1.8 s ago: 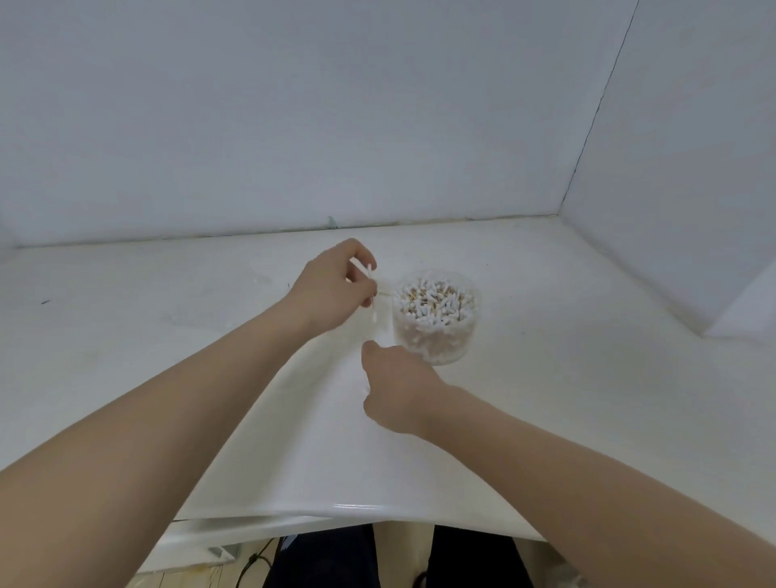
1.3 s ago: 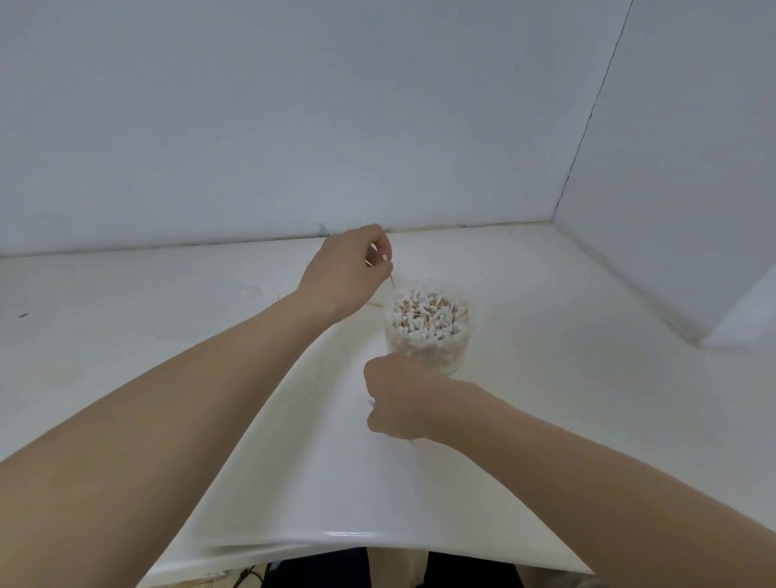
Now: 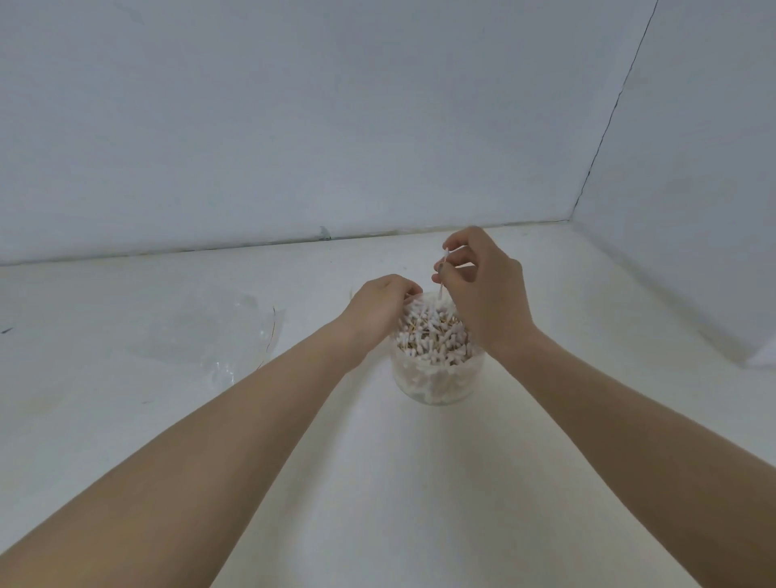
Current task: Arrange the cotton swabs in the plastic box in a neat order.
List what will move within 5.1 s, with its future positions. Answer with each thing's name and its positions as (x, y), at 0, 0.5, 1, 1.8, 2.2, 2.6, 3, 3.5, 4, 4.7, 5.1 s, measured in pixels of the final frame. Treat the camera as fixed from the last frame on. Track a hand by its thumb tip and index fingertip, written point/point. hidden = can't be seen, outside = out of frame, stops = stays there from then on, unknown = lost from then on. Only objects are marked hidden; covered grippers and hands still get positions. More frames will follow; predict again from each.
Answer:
wooden cotton swab: (350, 295) (350, 295) (350, 295) (363, 292) hidden hidden hidden hidden (413, 273) (420, 288) (431, 294)
wooden cotton swab: hidden hidden hidden (419, 299) hidden hidden hidden (455, 270) (455, 285) hidden hidden
wooden cotton swab: hidden hidden hidden (388, 290) (388, 290) hidden hidden hidden hidden (405, 265) (408, 281)
left hand: (404, 285)/(424, 292) (427, 270)/(427, 290) (447, 294)/(434, 300) (343, 297)/(344, 305) (353, 286)/(370, 282) (395, 289)/(377, 294) (366, 286)/(376, 285) (373, 286)/(378, 287) (400, 268)/(405, 259) (401, 266)/(420, 255) (415, 272)/(430, 276)
right hand: (449, 262)/(447, 252) (460, 270)/(448, 274) (450, 284)/(443, 287) (396, 305)/(398, 298) (418, 295)/(401, 294) (426, 300)/(424, 303) (449, 296)/(449, 306) (456, 280)/(457, 279) (460, 282)/(448, 259) (458, 301)/(470, 338) (474, 277)/(455, 271)

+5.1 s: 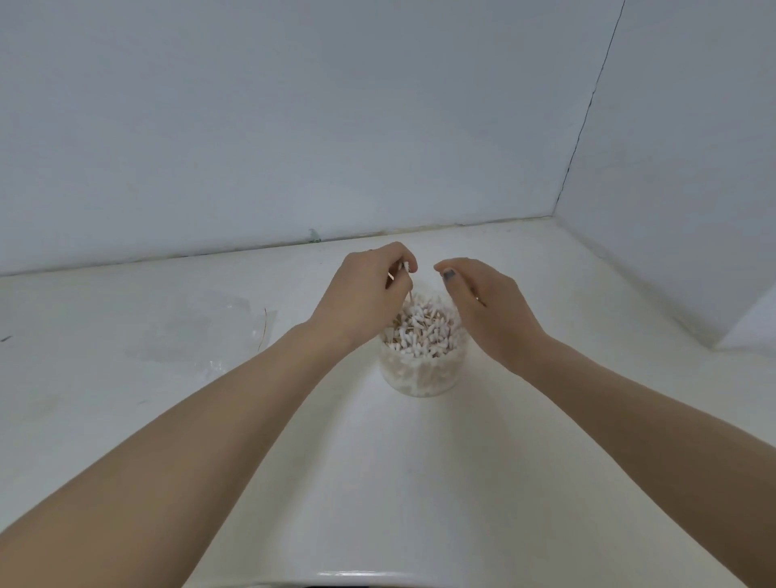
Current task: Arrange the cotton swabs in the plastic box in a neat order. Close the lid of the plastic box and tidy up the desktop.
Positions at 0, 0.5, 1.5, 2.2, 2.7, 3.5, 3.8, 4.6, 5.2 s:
round clear plastic box of cotton swabs: (423, 346) (423, 346) (423, 346) (423, 346) (423, 346) (418, 344) (419, 344) (414, 345) (337, 357)
wooden cotton swab: (410, 289) (411, 317) hidden hidden hidden hidden hidden hidden hidden
left hand: (397, 269)/(412, 272) (404, 300)/(420, 300) (393, 250)/(414, 245) (392, 274)/(406, 278) (394, 289)/(407, 293) (402, 313)/(425, 326) (416, 309)/(405, 307) (386, 317)/(414, 319) (304, 297)/(328, 320)
right hand: (452, 272)/(436, 267) (452, 276)/(438, 283) (453, 257)/(434, 267) (446, 259)/(425, 276) (460, 260)/(443, 274) (452, 282)/(441, 312) (449, 282)/(438, 310) (451, 287)/(424, 295) (383, 309)/(351, 323)

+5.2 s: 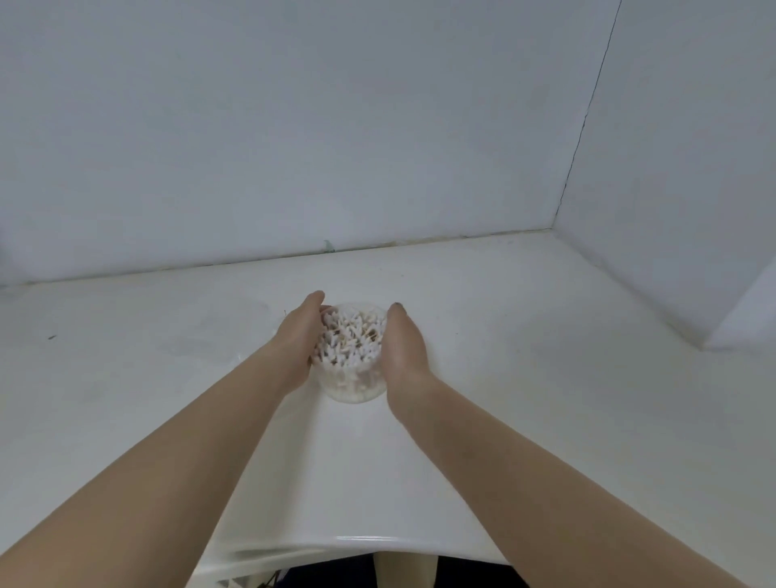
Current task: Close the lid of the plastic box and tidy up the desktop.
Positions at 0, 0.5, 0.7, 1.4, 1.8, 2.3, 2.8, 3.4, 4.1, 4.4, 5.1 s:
round clear plastic box of cotton swabs: (350, 352) (398, 354) (394, 355) (399, 359) (399, 359) (399, 359) (398, 357) stops
round clear plastic lid: (276, 385) (276, 385) (255, 390) (347, 285) (392, 294) (389, 340) stops
left hand: (322, 297)/(343, 318) (348, 318)/(350, 333) (313, 389)/(284, 365) (315, 222)/(331, 236) (358, 276)/(360, 290) (338, 320)/(342, 327) (421, 382)/(366, 321) (416, 368)/(376, 323) (397, 364)/(359, 318) (413, 362)/(355, 313) (355, 328)/(357, 315)
right hand: (393, 307)/(364, 321) (444, 296)/(423, 319) (428, 292)/(415, 304) (404, 219)/(392, 222) (429, 242)/(415, 273) (414, 299)/(420, 336) (425, 291)/(422, 322) (424, 293)/(419, 317) (434, 295)/(414, 318) (425, 293)/(402, 304) (416, 302)/(403, 307)

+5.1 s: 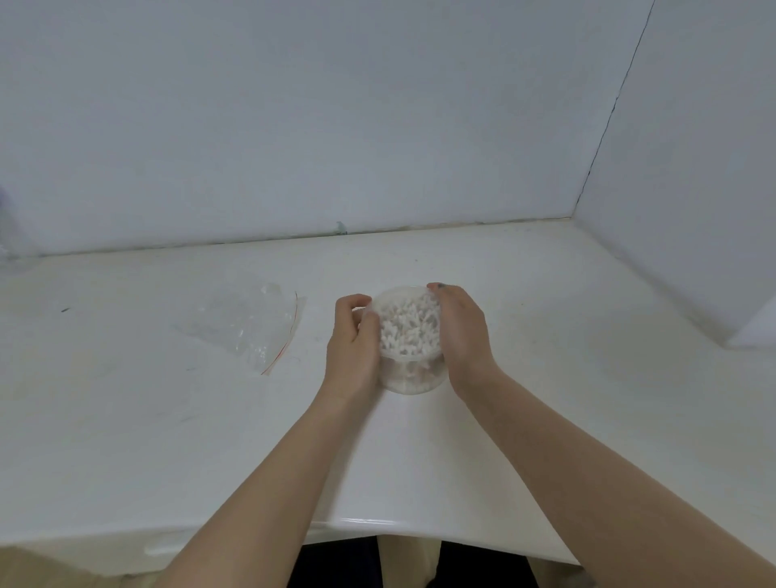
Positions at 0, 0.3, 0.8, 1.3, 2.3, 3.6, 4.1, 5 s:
round clear plastic box of cotton swabs: (409, 341) (406, 342) (398, 348) (399, 346) (400, 345) (389, 254) (379, 235) (379, 235)
round clear plastic lid: (406, 323) (405, 323) (397, 328) (399, 328) (400, 327) (389, 235) (380, 218) (380, 218)
clear zip bag with red strip: (245, 323) (245, 323) (245, 323) (245, 323) (245, 323) (245, 323) (245, 323) (308, 342)
left hand: (371, 313)/(373, 300) (373, 301)/(383, 303) (389, 291)/(387, 302) (366, 308)/(379, 297) (362, 301)/(368, 293) (380, 235)/(359, 225) (359, 199)/(332, 197) (291, 305)/(285, 315)
right hand: (433, 288)/(419, 293) (435, 283)/(419, 305) (416, 288)/(410, 302) (419, 294)/(410, 303) (425, 278)/(413, 301) (411, 230)/(419, 223) (410, 200)/(428, 198) (306, 296)/(303, 317)

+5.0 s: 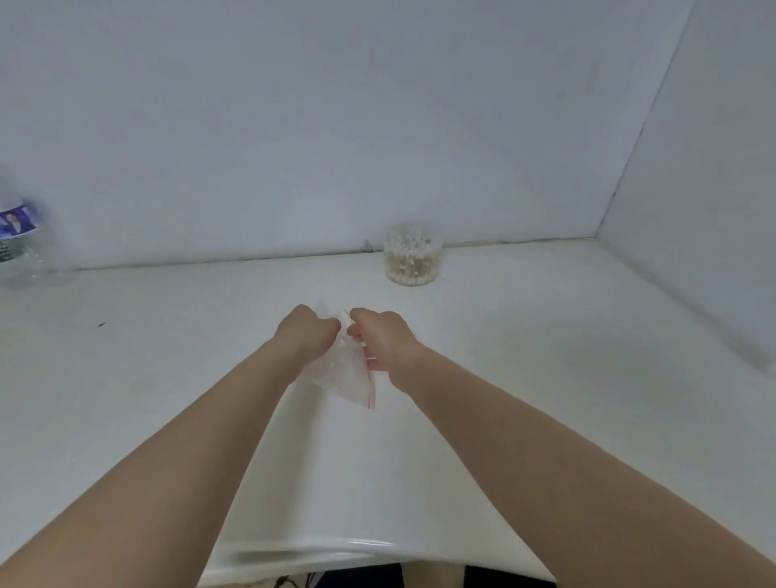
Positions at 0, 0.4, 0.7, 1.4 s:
clear zip bag with red strip: (342, 360) (581, 376) outside outside
left hand: (331, 324)/(323, 334) (595, 327)/(585, 354) outside outside
right hand: (350, 317)/(344, 337) (635, 339)/(617, 363) outside outside

